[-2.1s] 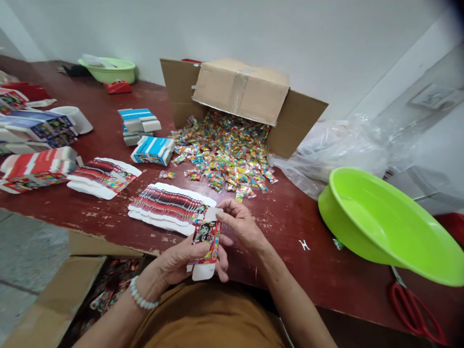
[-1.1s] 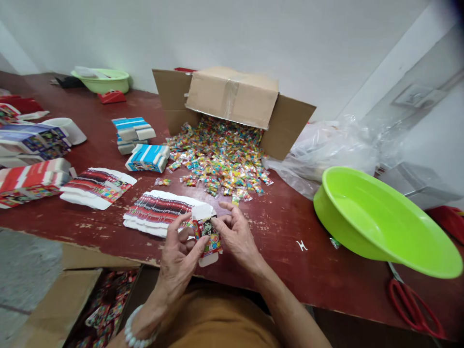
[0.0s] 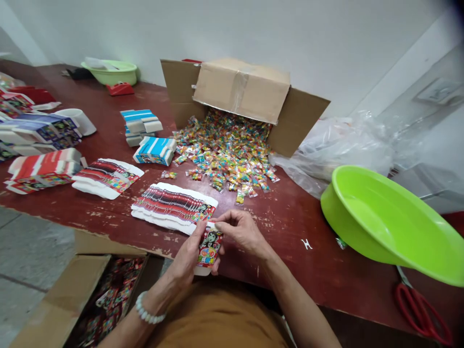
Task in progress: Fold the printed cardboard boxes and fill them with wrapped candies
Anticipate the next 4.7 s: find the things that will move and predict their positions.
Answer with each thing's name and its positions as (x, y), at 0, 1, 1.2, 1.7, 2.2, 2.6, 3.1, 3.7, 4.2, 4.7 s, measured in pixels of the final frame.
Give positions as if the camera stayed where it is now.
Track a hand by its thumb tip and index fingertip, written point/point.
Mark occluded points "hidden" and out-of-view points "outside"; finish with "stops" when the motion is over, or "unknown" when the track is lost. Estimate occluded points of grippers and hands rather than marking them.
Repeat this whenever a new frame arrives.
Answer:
red printed candy box: (209, 247) (183, 285) (177, 272) (198, 244) (198, 247) (193, 249) (193, 250) (130, 280) hidden hidden
red printed candy box: hidden hidden hidden hidden hidden hidden hidden (202, 217) (203, 218) (202, 246)
wrapped candy: (240, 198) (239, 205) (228, 209) (197, 230) hidden hidden hidden hidden hidden hidden
left hand: (208, 218)/(222, 241) (184, 292)/(182, 283) (184, 284)/(191, 272) (209, 250)/(208, 225) (201, 228)/(206, 230) (191, 217)/(207, 219) (191, 217)/(212, 216) (135, 255)/(143, 252) (155, 249)/(148, 233) (209, 252)/(225, 247)
right hand: (211, 225)/(214, 226) (235, 200)/(240, 199) (227, 202)/(231, 203) (201, 225)/(203, 228) (199, 233)/(201, 232) (202, 229)/(199, 231) (204, 228)/(201, 234) (206, 218)/(204, 208) (209, 206)/(217, 204) (212, 216)/(214, 213)

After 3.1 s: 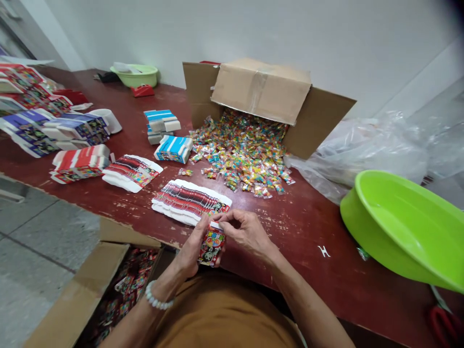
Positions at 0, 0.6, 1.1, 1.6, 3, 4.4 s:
red printed candy box: (211, 246) (152, 267) hidden hidden hidden hidden
red printed candy box: hidden (218, 214) (218, 215) (221, 241) (219, 236) (211, 271)
left hand: (210, 213)/(228, 214) (157, 245)/(162, 243) (174, 241)/(167, 226) (229, 248)/(243, 245) (223, 217)/(219, 216) (212, 255)/(212, 256)
right hand: (222, 225)/(218, 230) (222, 215)/(220, 206) (225, 204)/(232, 203) (231, 213)/(231, 211) (227, 215)/(229, 207) (265, 195)/(266, 189)

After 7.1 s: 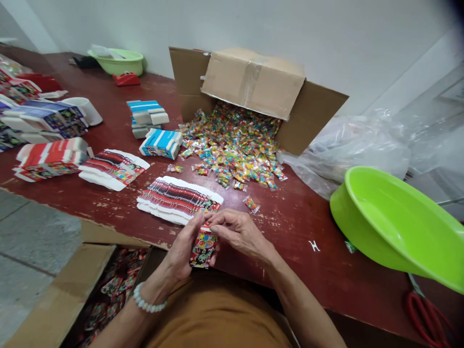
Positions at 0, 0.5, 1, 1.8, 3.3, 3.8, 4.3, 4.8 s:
red printed candy box: (204, 246) (135, 262) hidden hidden hidden hidden hidden hidden
red printed candy box: hidden (208, 211) (210, 212) (205, 231) (210, 243) (204, 246) (206, 242) (208, 242)
left hand: (204, 212)/(221, 215) (136, 255)/(140, 250) (157, 246)/(147, 227) (223, 231)/(221, 234) (214, 229)/(213, 220) (204, 219)/(216, 224) (203, 217)/(219, 233) (205, 216)/(218, 240)
right hand: (213, 227)/(213, 234) (218, 209)/(219, 200) (218, 201)/(223, 199) (217, 216)/(211, 211) (216, 222)/(222, 215) (209, 226)/(208, 224) (209, 219)/(212, 224) (210, 223)/(214, 226)

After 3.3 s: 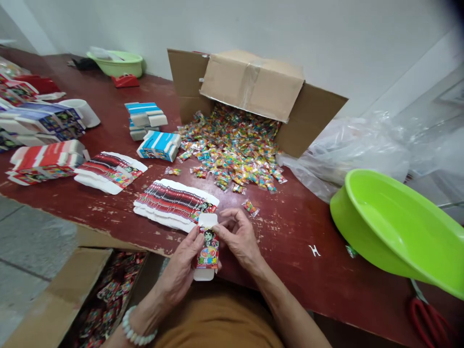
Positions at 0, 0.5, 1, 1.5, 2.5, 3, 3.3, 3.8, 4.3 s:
red printed candy box: (207, 249) (202, 253) (203, 248) (206, 248) (165, 307) (192, 258) (195, 254) stops
wrapped candy: (250, 208) (250, 208) (250, 208) (250, 208) (246, 208) (203, 234) hidden hidden hidden
left hand: (212, 236)/(211, 226) (202, 225)/(215, 229) (201, 222)/(217, 238) (203, 222)/(216, 246) (166, 307)/(168, 289) (205, 260)/(206, 243) (203, 237)/(209, 235) (199, 223)/(213, 229) (194, 220)/(216, 221)
right hand: (214, 227)/(221, 220) (207, 233)/(206, 230) (206, 225)/(210, 229) (208, 228)/(212, 231) (248, 212)/(250, 213) (209, 234)/(203, 228) (211, 225)/(208, 224) (204, 237)/(201, 241) (206, 234)/(205, 239)

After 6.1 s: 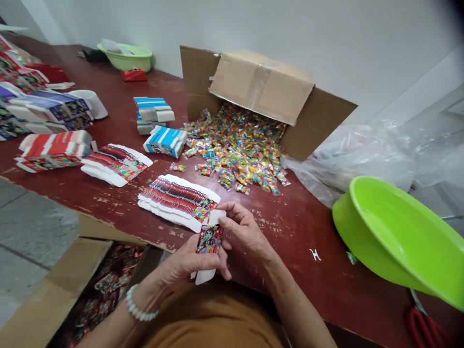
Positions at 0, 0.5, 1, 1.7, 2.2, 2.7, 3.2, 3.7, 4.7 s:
red printed candy box: (210, 244) (208, 233) (212, 243) (206, 244) (208, 246) (193, 273) (161, 277) (195, 252) (193, 248)
wrapped candy: (243, 189) (243, 189) (243, 189) (243, 189) (243, 189) (243, 189) (238, 187) (209, 224) hidden
left hand: (220, 259)/(229, 251) (227, 238)/(223, 234) (216, 230)/(209, 221) (206, 218)/(219, 230) (208, 220)/(220, 219) (193, 257)/(194, 255) (163, 282)/(170, 269) (205, 252)/(206, 236) (195, 223)/(207, 232)
right hand: (220, 218)/(219, 212) (219, 222)/(216, 225) (219, 221)/(220, 223) (214, 224)/(217, 227) (216, 228)/(214, 233) (244, 188)/(249, 187) (236, 191)/(239, 185) (214, 225)/(212, 224) (208, 226)/(208, 222)

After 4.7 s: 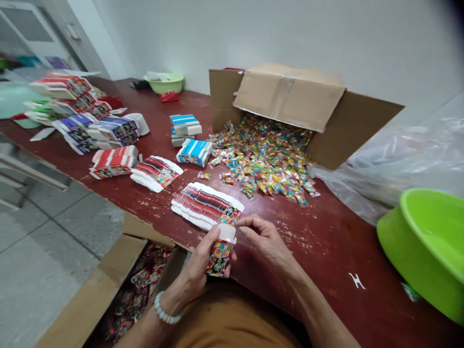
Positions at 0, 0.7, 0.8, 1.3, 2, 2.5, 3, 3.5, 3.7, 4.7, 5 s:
red printed candy box: (221, 254) (223, 256) (223, 256) (205, 261) hidden hidden hidden hidden hidden hidden hidden
red printed candy box: hidden hidden hidden (231, 216) (232, 219) (235, 250) (231, 236) (233, 247) (233, 252) (229, 251) (225, 254)
left hand: (223, 229)/(234, 239) (221, 222)/(237, 223) (222, 223)/(237, 224) (209, 235)/(213, 229) (203, 229)/(197, 213) (245, 268)/(254, 263) (244, 243)/(241, 238) (235, 234)/(226, 224) (235, 235)/(226, 231) (226, 225)/(242, 230) (228, 227)/(235, 223)
right hand: (236, 234)/(235, 230) (229, 238)/(231, 241) (229, 236)/(233, 241) (225, 239)/(224, 235) (240, 210)/(246, 207) (242, 224)/(240, 219) (240, 228)/(240, 235) (240, 224)/(241, 227) (238, 228)/(240, 227) (234, 232)/(237, 234) (230, 242)/(224, 238)

